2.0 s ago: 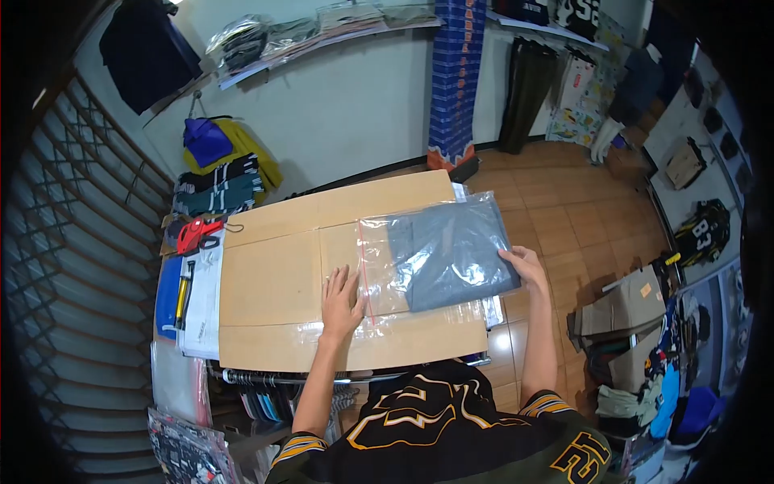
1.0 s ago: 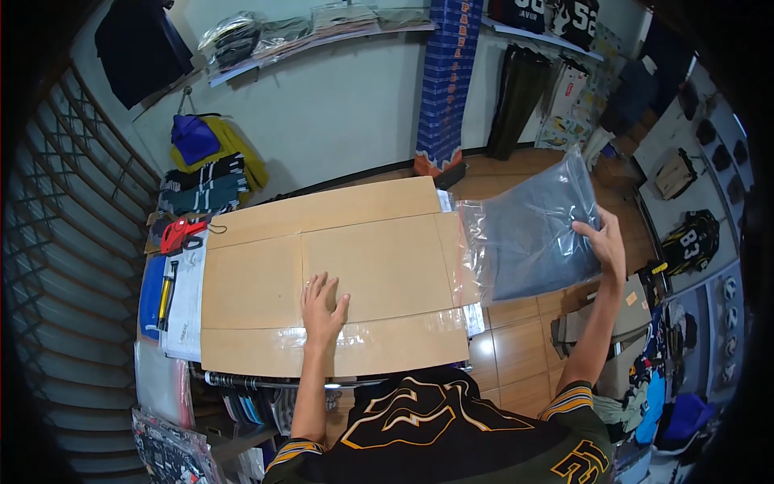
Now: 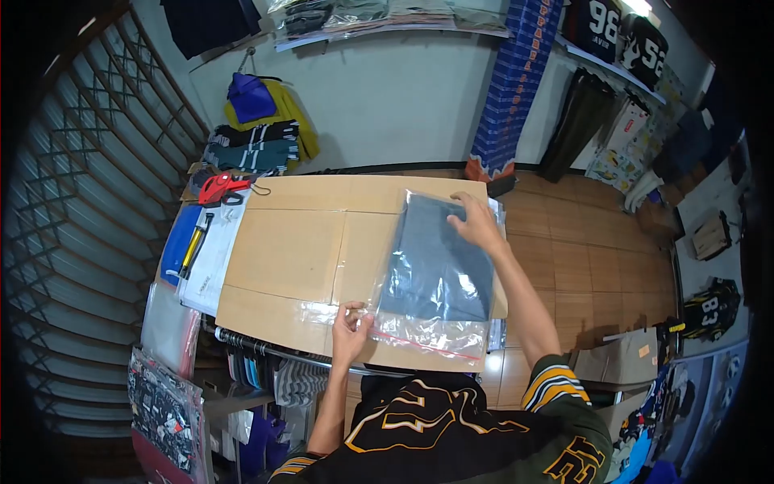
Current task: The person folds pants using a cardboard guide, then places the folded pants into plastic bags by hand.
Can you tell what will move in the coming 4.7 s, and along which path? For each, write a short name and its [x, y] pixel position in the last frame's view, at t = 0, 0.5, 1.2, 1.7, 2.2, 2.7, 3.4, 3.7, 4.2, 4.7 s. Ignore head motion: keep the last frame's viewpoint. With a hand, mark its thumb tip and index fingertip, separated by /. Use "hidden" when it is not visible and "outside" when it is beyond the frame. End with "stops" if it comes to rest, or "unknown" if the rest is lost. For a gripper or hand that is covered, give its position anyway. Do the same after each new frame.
gray folded pants in clear plastic bag: [438, 273] [446, 270] [442, 250] stops
left hand: [370, 316]/[363, 306] [390, 318]/[395, 315] [380, 304]/[377, 290] [371, 312]/[363, 299] [368, 313]/[362, 300] [369, 313]/[362, 305] [377, 316]/[368, 303] [379, 316]/[368, 299] [377, 316]/[366, 298] [381, 317]/[373, 300]
right hand: [450, 219]/[454, 199] [482, 314]/[490, 306] [487, 300]/[494, 283] [490, 326]/[500, 316] [489, 328]/[499, 325] [488, 329]/[500, 327] [481, 329]/[495, 326] [482, 328]/[496, 325] [477, 329]/[493, 326] [472, 329]/[490, 324]

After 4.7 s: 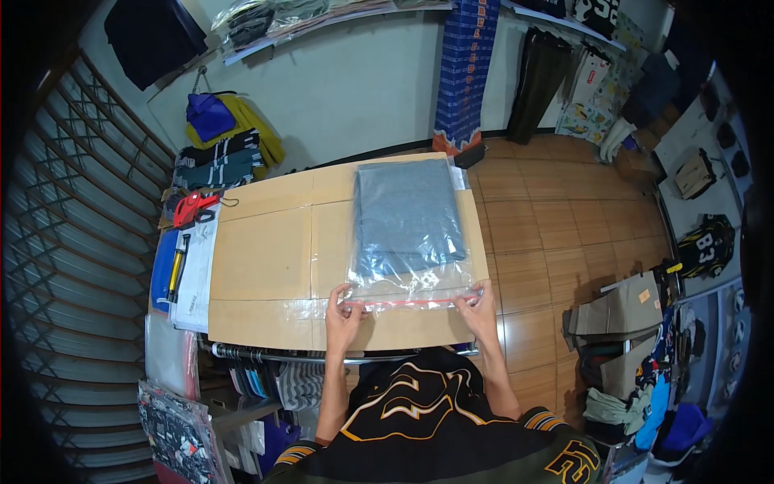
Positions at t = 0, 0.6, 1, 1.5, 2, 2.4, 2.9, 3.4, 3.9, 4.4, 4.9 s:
left hand: [361, 302]/[350, 287] [364, 302]/[354, 288] [366, 302]/[359, 290] [368, 302]/[360, 290] [360, 301]/[351, 291] [368, 302]/[366, 295] [373, 302]/[370, 294] [378, 301]/[375, 294] [381, 301]/[377, 294] [386, 302]/[382, 294] [391, 304]/[386, 295]
right hand: [455, 299]/[473, 292] [450, 297]/[470, 288] [448, 299]/[464, 291] [450, 297]/[465, 288] [459, 296]/[476, 282] [449, 300]/[458, 286] [444, 300]/[457, 293] [440, 299]/[454, 294] [437, 299]/[453, 293] [434, 299]/[450, 295] [427, 303]/[444, 296]

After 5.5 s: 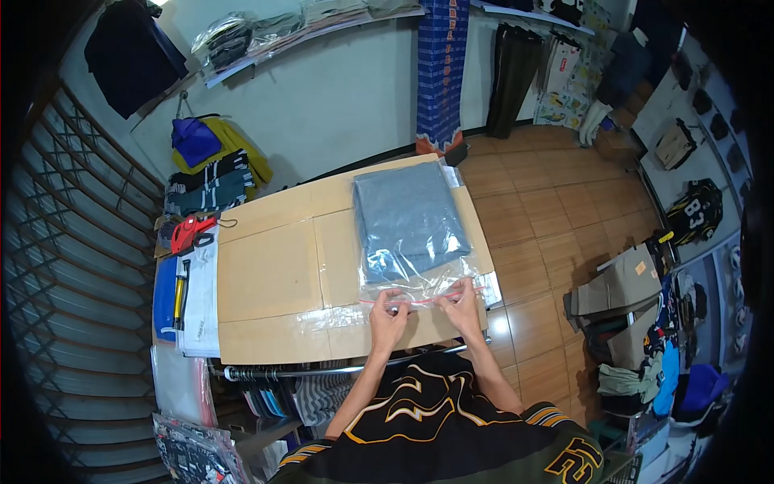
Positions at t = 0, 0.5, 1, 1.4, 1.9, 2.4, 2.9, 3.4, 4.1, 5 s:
gray folded pants in clear plastic bag: [412, 231] [411, 234] [411, 236] [426, 252] [521, 300] [549, 275] [536, 181] [506, 115] [446, 38] [390, 10]
left hand: [404, 301]/[400, 294] [380, 305]/[368, 296] [352, 284]/[338, 275] [387, 260]/[369, 257] [516, 273]/[512, 262] [565, 227]/[563, 219] [534, 149]/[526, 143] [499, 99]/[491, 95] [436, 27]/[428, 24] [369, 4]/outside
right hand: [437, 298]/[455, 286] [458, 297]/[479, 286] [465, 262]/[481, 259] [476, 270]/[475, 268] [568, 300]/[564, 293] [587, 265]/[564, 278] [564, 172]/[555, 172] [531, 104]/[522, 99] [468, 25]/[460, 21] [406, 0]/outside

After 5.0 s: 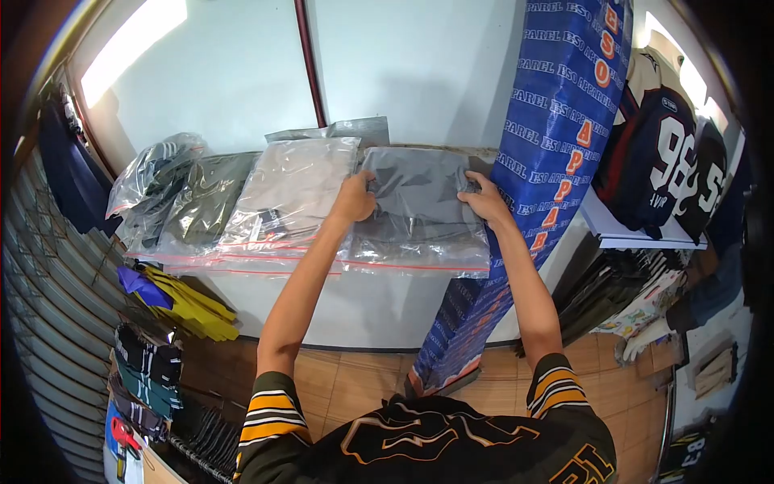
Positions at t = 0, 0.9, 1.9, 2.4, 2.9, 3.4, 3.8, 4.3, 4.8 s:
gray folded pants in clear plastic bag: [418, 206] [397, 212] stops
left hand: [370, 193]/[371, 172] [379, 421]/[366, 418] outside outside outside outside outside outside outside
right hand: [458, 195]/[466, 174] [482, 359]/[483, 358] [492, 434]/[493, 437] outside outside outside outside outside outside

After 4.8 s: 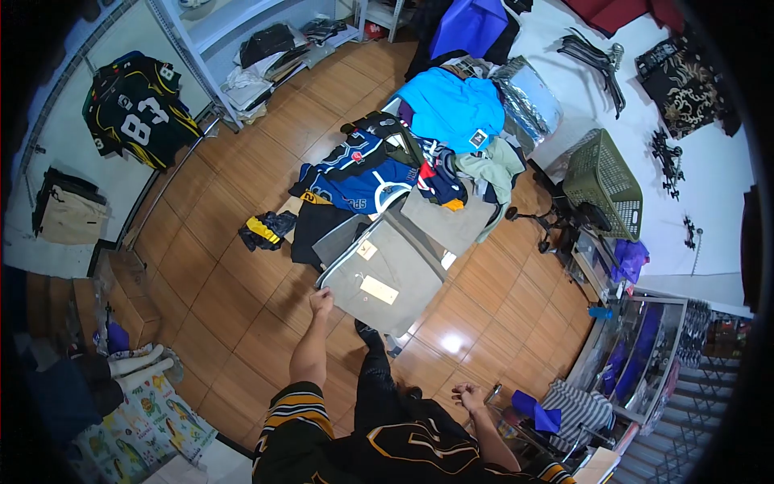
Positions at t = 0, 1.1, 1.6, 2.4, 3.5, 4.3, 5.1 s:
khaki pants with yellow tags: [381, 278] [527, 360] [546, 438] outside [567, 476] [572, 478] [575, 477]
left hand: [332, 291]/[329, 288] [527, 388]/[523, 388] [597, 456]/[596, 454] outside [610, 456]/[608, 456] [597, 458]/[597, 456] [585, 475]/[583, 472]
right hand: [457, 385]/[455, 386] [502, 426]/[498, 424] [538, 470]/[546, 464] outside outside outside outside

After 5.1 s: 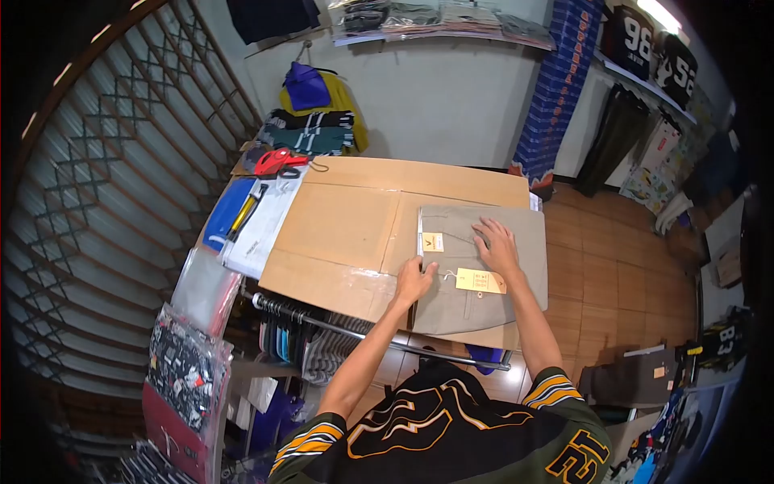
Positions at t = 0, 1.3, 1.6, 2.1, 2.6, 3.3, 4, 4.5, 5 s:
khaki pants with yellow tags: [481, 266] [407, 250] [382, 246] [374, 240] [381, 248] [370, 235] [374, 237] [371, 237] [380, 235]
cardboard folding guide: [393, 242] [393, 242] [393, 242] [393, 242] [393, 242] [393, 242] [393, 242] [405, 185] [385, 178]
left hand: [436, 264]/[422, 265] [314, 233]/[305, 240] [274, 229]/[266, 233] [273, 217]/[267, 221] [267, 216]/[260, 217] [265, 213]/[258, 214] [261, 219]/[251, 214] [265, 237]/[258, 233] [264, 237]/[256, 233]
right hand: [478, 240]/[476, 227] [438, 254]/[457, 240] [373, 249]/[389, 229] [444, 255]/[466, 242] unknown

